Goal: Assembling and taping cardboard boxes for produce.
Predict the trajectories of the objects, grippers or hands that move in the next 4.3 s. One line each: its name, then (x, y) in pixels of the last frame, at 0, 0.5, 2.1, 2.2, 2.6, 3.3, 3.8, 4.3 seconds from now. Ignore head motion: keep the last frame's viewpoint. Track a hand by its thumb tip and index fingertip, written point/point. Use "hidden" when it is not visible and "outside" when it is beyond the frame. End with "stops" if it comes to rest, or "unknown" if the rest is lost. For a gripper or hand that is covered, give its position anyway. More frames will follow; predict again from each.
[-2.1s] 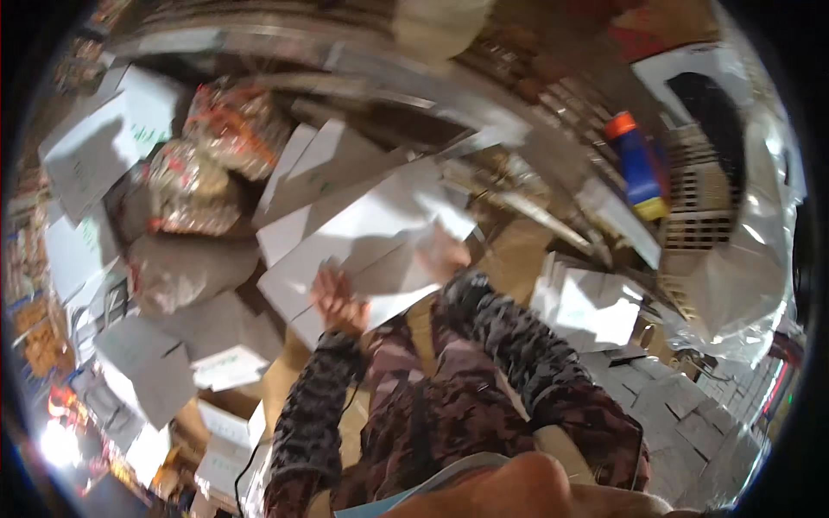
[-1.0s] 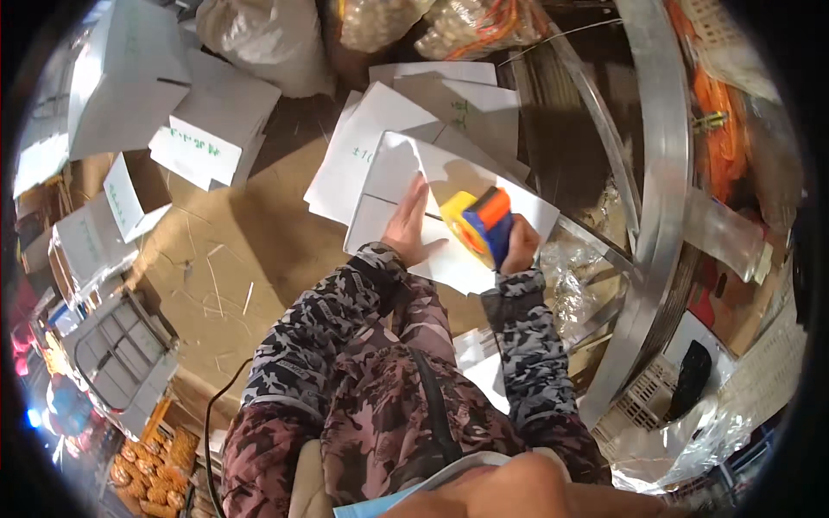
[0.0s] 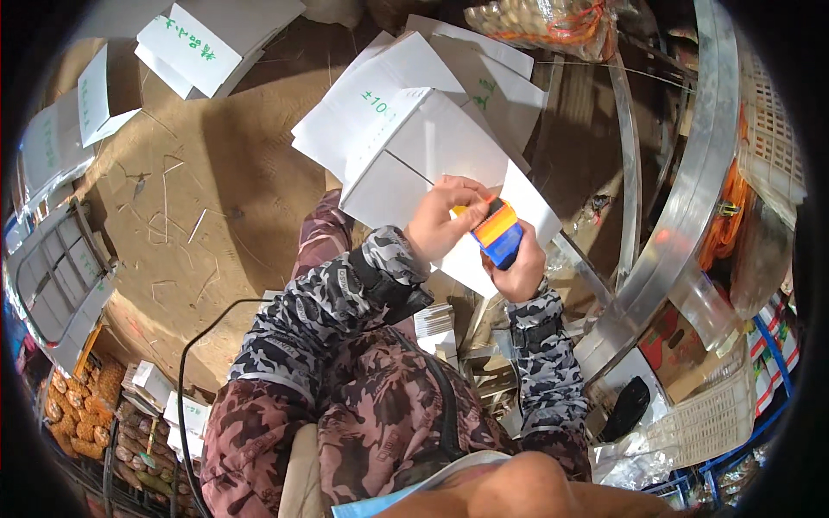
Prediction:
blue and orange tape dispenser: (494, 231) (458, 205) (491, 240) (494, 246) (518, 265) (523, 292) (512, 283) (506, 277)
white cardboard box with green print: (447, 188) (447, 188) (440, 175) (438, 174) (444, 175) (435, 174) (427, 176) (418, 172)
left hand: (485, 211)/(485, 207) (422, 162)/(427, 171) (390, 106)/(364, 107) (388, 103)/(362, 104) (399, 96)/(374, 95) (377, 83)/(355, 79) (368, 86)/(350, 73) (358, 85)/(340, 76)
right hand: (486, 252)/(510, 217) (473, 237)/(466, 183) (498, 276)/(491, 240) (502, 284)/(496, 247) (526, 292)/(526, 263) (530, 318)/(529, 289) (524, 306)/(520, 282) (520, 301)/(518, 279)

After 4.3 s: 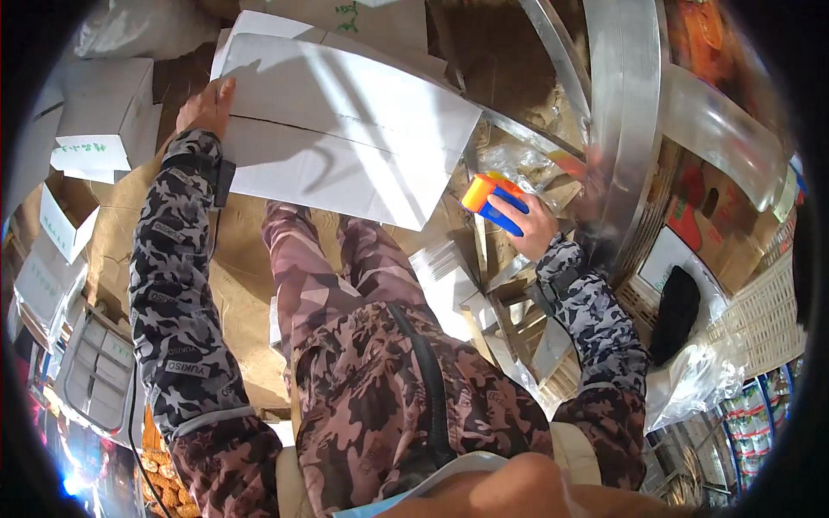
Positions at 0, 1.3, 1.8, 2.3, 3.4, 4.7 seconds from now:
blue and orange tape dispenser: (495, 202) hidden (381, 211) (637, 200) hidden (627, 230)
white cardboard box with green print: (339, 129) (397, 127) (86, 89) hidden hidden hidden
white cardboard box with green print: (272, 26) (272, 26) (272, 26) (272, 26) (313, 118) (383, 101)
left hand: (240, 82)/(229, 81) (284, 83)/(271, 85) unknown
right hand: (514, 225)/(497, 200) (453, 184)/(450, 157) (349, 173)/(356, 134) (655, 246)/(702, 257) (391, 212)/(384, 215) (492, 199)/(496, 200)

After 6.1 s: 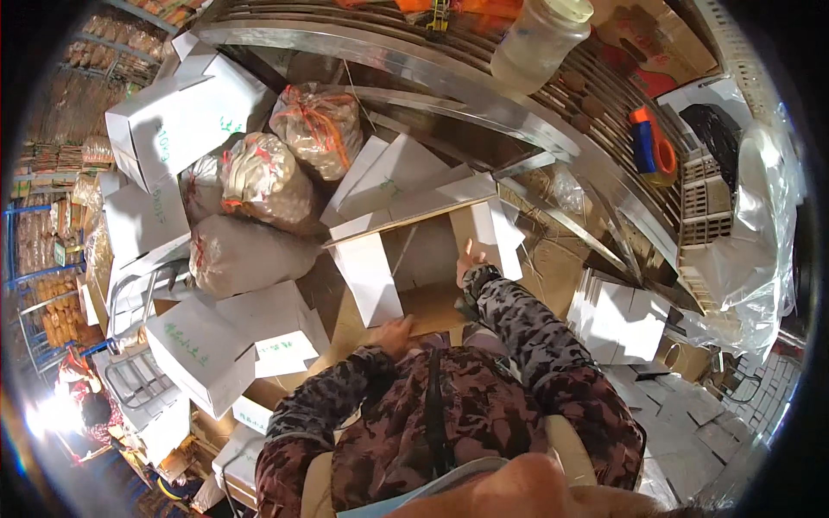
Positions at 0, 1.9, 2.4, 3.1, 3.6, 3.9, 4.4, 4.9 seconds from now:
blue and orange tape dispenser: (652, 146) (607, 192) (487, 240) (490, 232) (485, 233) (465, 227) (466, 235) (479, 228)
white cardboard box with green print: (421, 259) (443, 251) (418, 263) (393, 292) stops
left hand: (424, 329)/(416, 307) (466, 269)/(444, 241) (465, 259)/(433, 241) (464, 275)/(434, 249) (454, 272)/(432, 258) (435, 261)/(425, 252) (418, 265)/(415, 258) (360, 272)/(362, 269)
right hand: (458, 259)/(469, 252) (622, 195)/(609, 182) (468, 241)/(472, 239) (478, 266)/(461, 239) (464, 278)/(451, 244) (439, 276)/(432, 244) (445, 276)/(430, 247) (476, 255)/(433, 250)

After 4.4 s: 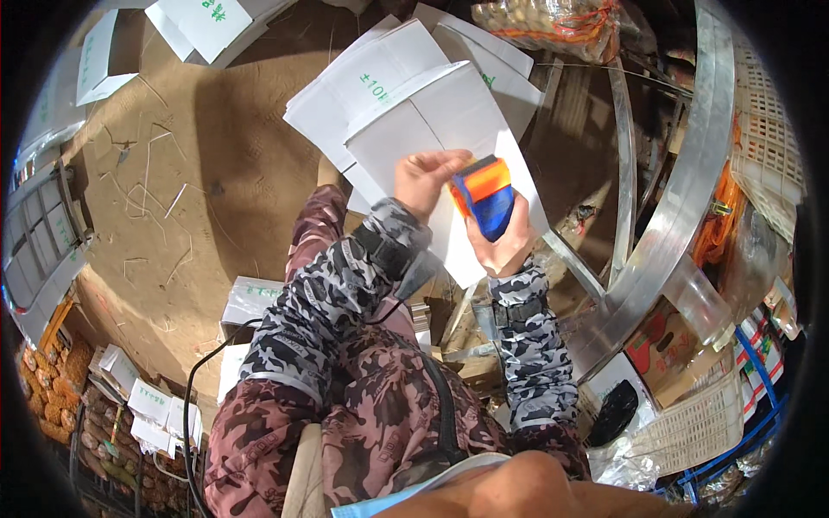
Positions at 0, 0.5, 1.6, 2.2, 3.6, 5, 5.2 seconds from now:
blue and orange tape dispenser: (483, 196) (497, 208) (495, 212) (491, 209) (494, 264) (407, 108) (627, 379)
white cardboard box with green print: (443, 162) (443, 162) (443, 162) (463, 167) (423, 157) hidden outside
left hand: (459, 165)/(467, 158) (389, 70)/(391, 70) (404, 90)/(401, 94) (412, 106)/(390, 98) (399, 76)/(364, 66) unknown
right hand: (471, 215)/(504, 184) (503, 240)/(506, 192) (498, 242)/(500, 190) (497, 238)/(498, 188) (500, 285)/(501, 259) (489, 182)/(539, 110) (629, 382)/(654, 394)

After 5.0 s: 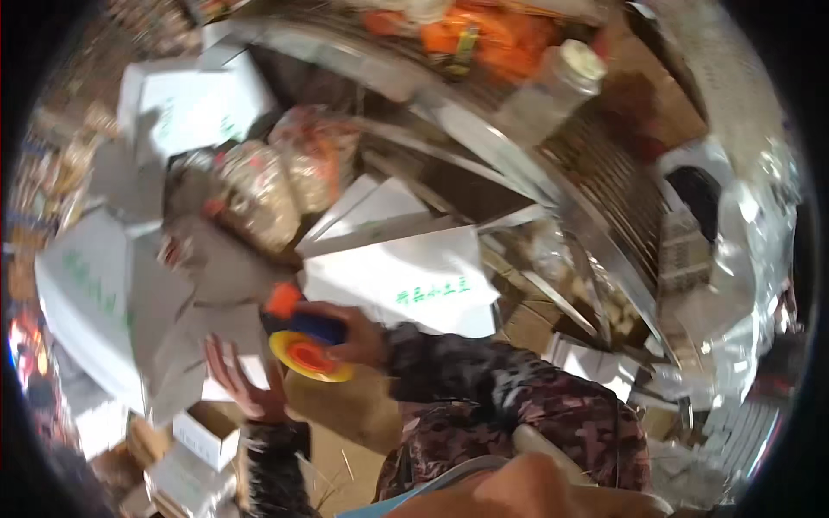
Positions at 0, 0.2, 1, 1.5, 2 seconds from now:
blue and orange tape dispenser: (306, 337) (649, 221) hidden hidden (655, 226)
white cardboard box with green print: (123, 311) (189, 298) stops
white cardboard box with green print: (402, 282) (402, 282) (402, 282) (432, 286) (444, 305)
left hand: (255, 356)/(208, 338) (362, 374)/(337, 350) (342, 336)/(322, 321) (347, 323)/(327, 314) (366, 382)/(360, 359)
right hand: (331, 333)/(318, 292) (632, 233)/(662, 199) (513, 324)/(517, 314) (533, 335)/(539, 329) (562, 281)/(569, 273)

